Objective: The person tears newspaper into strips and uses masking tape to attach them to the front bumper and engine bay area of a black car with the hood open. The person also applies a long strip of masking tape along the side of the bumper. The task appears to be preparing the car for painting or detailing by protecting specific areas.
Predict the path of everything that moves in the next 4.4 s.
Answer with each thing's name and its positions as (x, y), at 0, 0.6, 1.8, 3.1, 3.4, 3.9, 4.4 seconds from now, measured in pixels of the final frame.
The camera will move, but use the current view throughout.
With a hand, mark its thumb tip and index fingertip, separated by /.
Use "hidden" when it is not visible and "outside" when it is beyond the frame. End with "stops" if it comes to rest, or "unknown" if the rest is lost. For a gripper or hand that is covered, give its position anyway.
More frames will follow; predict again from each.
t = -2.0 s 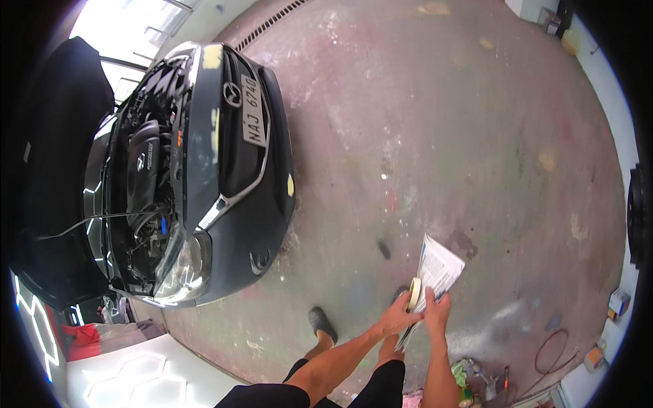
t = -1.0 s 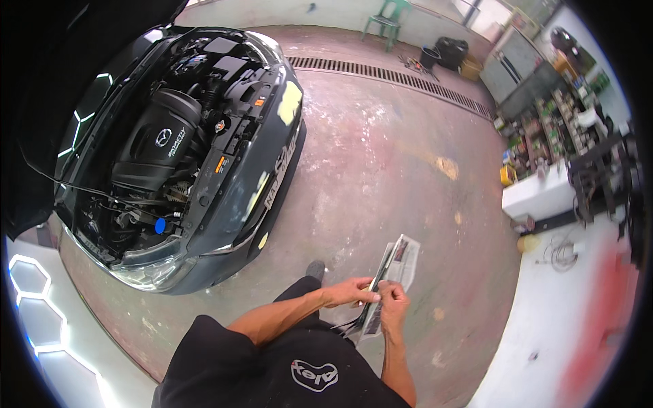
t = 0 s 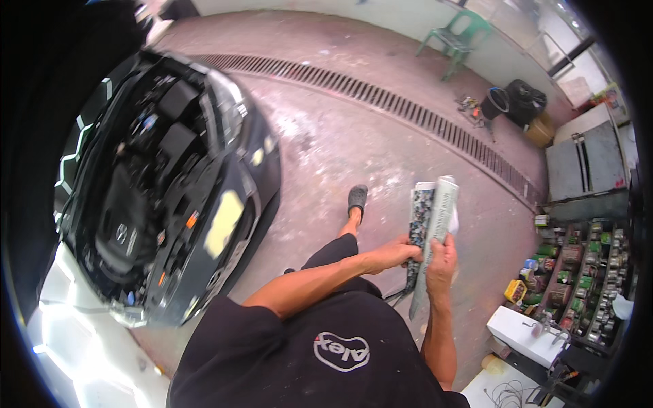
roll of masking tape: hidden (458, 79) (450, 3) (461, 25) (459, 25) (453, 25) hidden
folded stack of newspapers: (434, 230) (471, 85) (465, 19) (456, 36) stops
newspaper sheet with group photo: hidden hidden (456, 8) (466, 23) (441, 13) (445, 10) (454, 19)
left hand: (421, 256)/(424, 251) (478, 96)/(472, 88) (455, 7)/(453, 8) (471, 27)/(467, 28) (445, 9)/(444, 13) (450, 15)/(444, 23) (459, 27)/(454, 27)
right hand: (433, 241)/(428, 232) (476, 77)/(472, 83) (471, 11)/(467, 13) (468, 21)/(467, 23) (459, 19)/(458, 26) (443, 8)/(439, 10) (453, 10)/(450, 13)

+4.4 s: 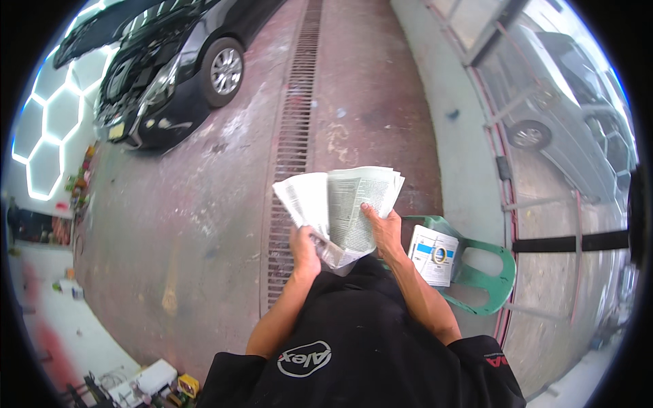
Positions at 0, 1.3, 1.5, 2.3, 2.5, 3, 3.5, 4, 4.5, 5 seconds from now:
roll of masking tape: hidden hidden hidden (452, 20) (493, 48) (491, 106) (478, 123) (388, 166) (328, 168) (368, 13)
newspaper sheet with group photo: (340, 212) (473, 222) (496, 198) (523, 145) (535, 185) (399, 198) (488, 208) (460, 220) (421, 204) (494, 148)
left hand: (310, 226)/(312, 217) (506, 188)/(504, 188) (494, 142)/(494, 136) (504, 111)/(520, 53) (529, 129)/(537, 90) (518, 165)/(516, 154) (512, 154)/(497, 146) (419, 189)/(404, 181) (359, 181)/(350, 177) (384, 60)/(370, 49)
right hand: (367, 205)/(365, 203) (475, 285)/(473, 286) (513, 277)/(519, 284) (532, 102)/(539, 97) (534, 116)/(541, 109) (530, 158)/(530, 154) (522, 157)/(531, 159) (494, 194)/(510, 180) (488, 202)/(487, 197) (586, 159)/(584, 155)

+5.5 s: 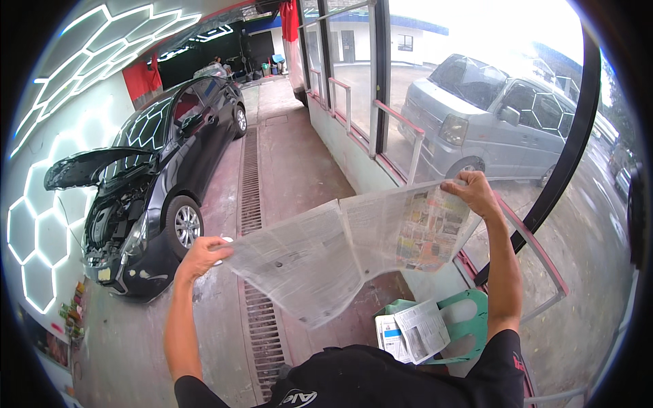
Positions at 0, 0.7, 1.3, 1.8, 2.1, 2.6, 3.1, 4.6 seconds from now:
roll of masking tape: (218, 248) (167, 164) hidden hidden hidden hidden hidden (116, 243)
newspaper sheet with group photo: (352, 245) (332, 209) (262, 230) (215, 298) (216, 327) (195, 346) (163, 325) (138, 251)
torn newspaper page with text: hidden hidden (421, 236) (443, 328) (434, 330) (429, 319) (400, 317) hidden
left hand: (229, 248)/(228, 246) (171, 158)/(180, 157) (177, 202)/(179, 207) (128, 292)/(134, 306) (129, 301)/(129, 307) (116, 308)/(113, 319) (107, 315)/(110, 312) (128, 246)/(128, 243)
right hand: (447, 185)/(452, 186) (475, 130)/(468, 132) (497, 210)/(493, 215) (514, 322)/(516, 320) (488, 334)/(493, 326) (457, 351)/(464, 344) (345, 330)/(353, 323) (136, 207)/(136, 209)

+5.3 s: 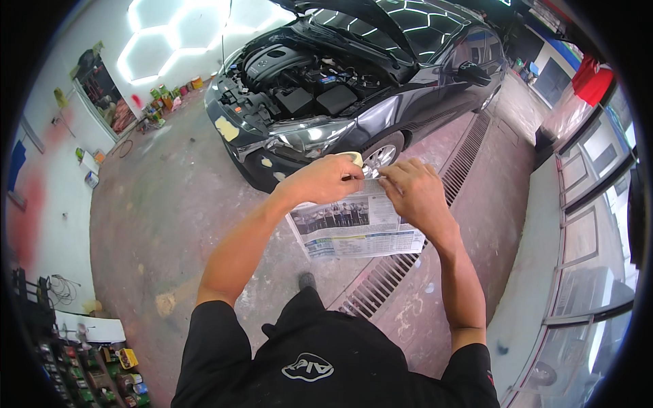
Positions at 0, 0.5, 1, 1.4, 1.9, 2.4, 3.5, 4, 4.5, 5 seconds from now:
roll of masking tape: (346, 162) (327, 119) (335, 95) (333, 89) (330, 88) (326, 125) hidden hidden hidden hidden
newspaper sheet with group photo: (355, 222) (331, 158) (345, 127) (343, 124) (354, 133) (348, 152) (357, 175) (320, 167) (253, 139) (236, 125)
left hand: (357, 184)/(354, 179) (347, 134)/(347, 133) (353, 105)/(352, 106) (348, 100)/(346, 103) (349, 108)/(345, 106) (341, 138)/(339, 136) (324, 150)/(323, 155) (281, 169)/(285, 172) (221, 137)/(228, 137) (203, 132)/(208, 134)
right hand: (383, 181)/(383, 170) (361, 126)/(362, 124) (364, 99)/(363, 100) (365, 97)/(363, 99) (356, 102)/(356, 108) (373, 129)/(380, 135) (390, 146)/(383, 152) (360, 141)/(358, 148) (285, 131)/(285, 134) (270, 90)/(269, 97)

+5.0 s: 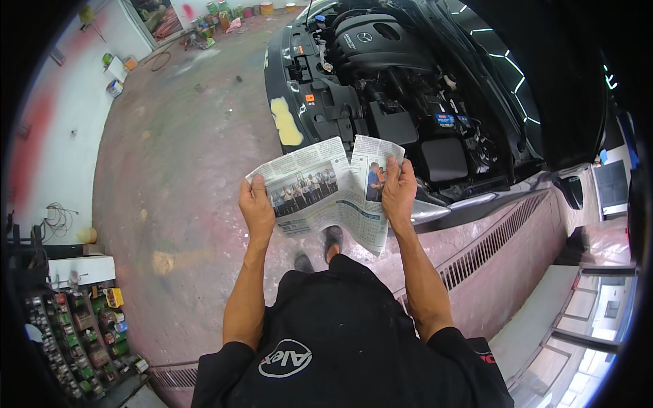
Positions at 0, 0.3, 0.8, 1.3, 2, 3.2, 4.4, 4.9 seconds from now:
roll of masking tape: hidden hidden hidden hidden (215, 158) (374, 264) hidden hidden
newspaper sheet with group photo: (316, 192) (299, 175) (233, 204) (245, 192) (272, 188) (406, 300) (412, 303) (407, 307)
newspaper strip with colour photo: hidden (381, 172) (386, 159) (345, 132) stops
left hand: (257, 176)/(264, 175) (254, 172)/(259, 176) (198, 219)/(204, 220) (205, 202)/(211, 207) (269, 189)/(267, 171) (394, 273)/(389, 276) (393, 290)/(395, 283) (384, 292)/(387, 292)
right hand: (391, 158)/(383, 160) (401, 152)/(395, 154) (403, 133)/(400, 138) (329, 104)/(338, 99) (287, 180)/(286, 171) (446, 275)/(437, 275) (448, 294)/(434, 288) (441, 299)/(430, 295)

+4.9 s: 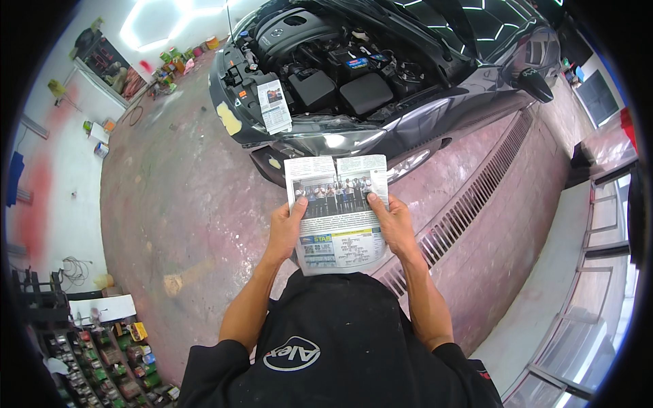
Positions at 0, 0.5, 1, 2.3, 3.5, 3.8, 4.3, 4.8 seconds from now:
roll of masking tape: hidden hidden hidden (406, 142) hidden hidden (392, 98) (455, 81)
newspaper sheet with group photo: (338, 214) (358, 218) (263, 175) (415, 179) (459, 108) (461, 109) (466, 109) (470, 98)
torn newspaper strip: hidden hidden (372, 164) (307, 102) stops
left hand: (302, 199)/(313, 204) (323, 210)/(331, 215) (251, 177)/(258, 183) (412, 156)/(404, 159) (446, 100)/(444, 94) (459, 88)/(460, 80) (413, 95)/(411, 81) (459, 90)/(453, 74)
right hand: (372, 195)/(362, 197) (390, 200)/(381, 203) (376, 158)/(375, 160) (441, 179)/(438, 180) (466, 101)/(467, 101) (465, 98)/(467, 98) (479, 97)/(483, 98) (479, 88)/(478, 91)

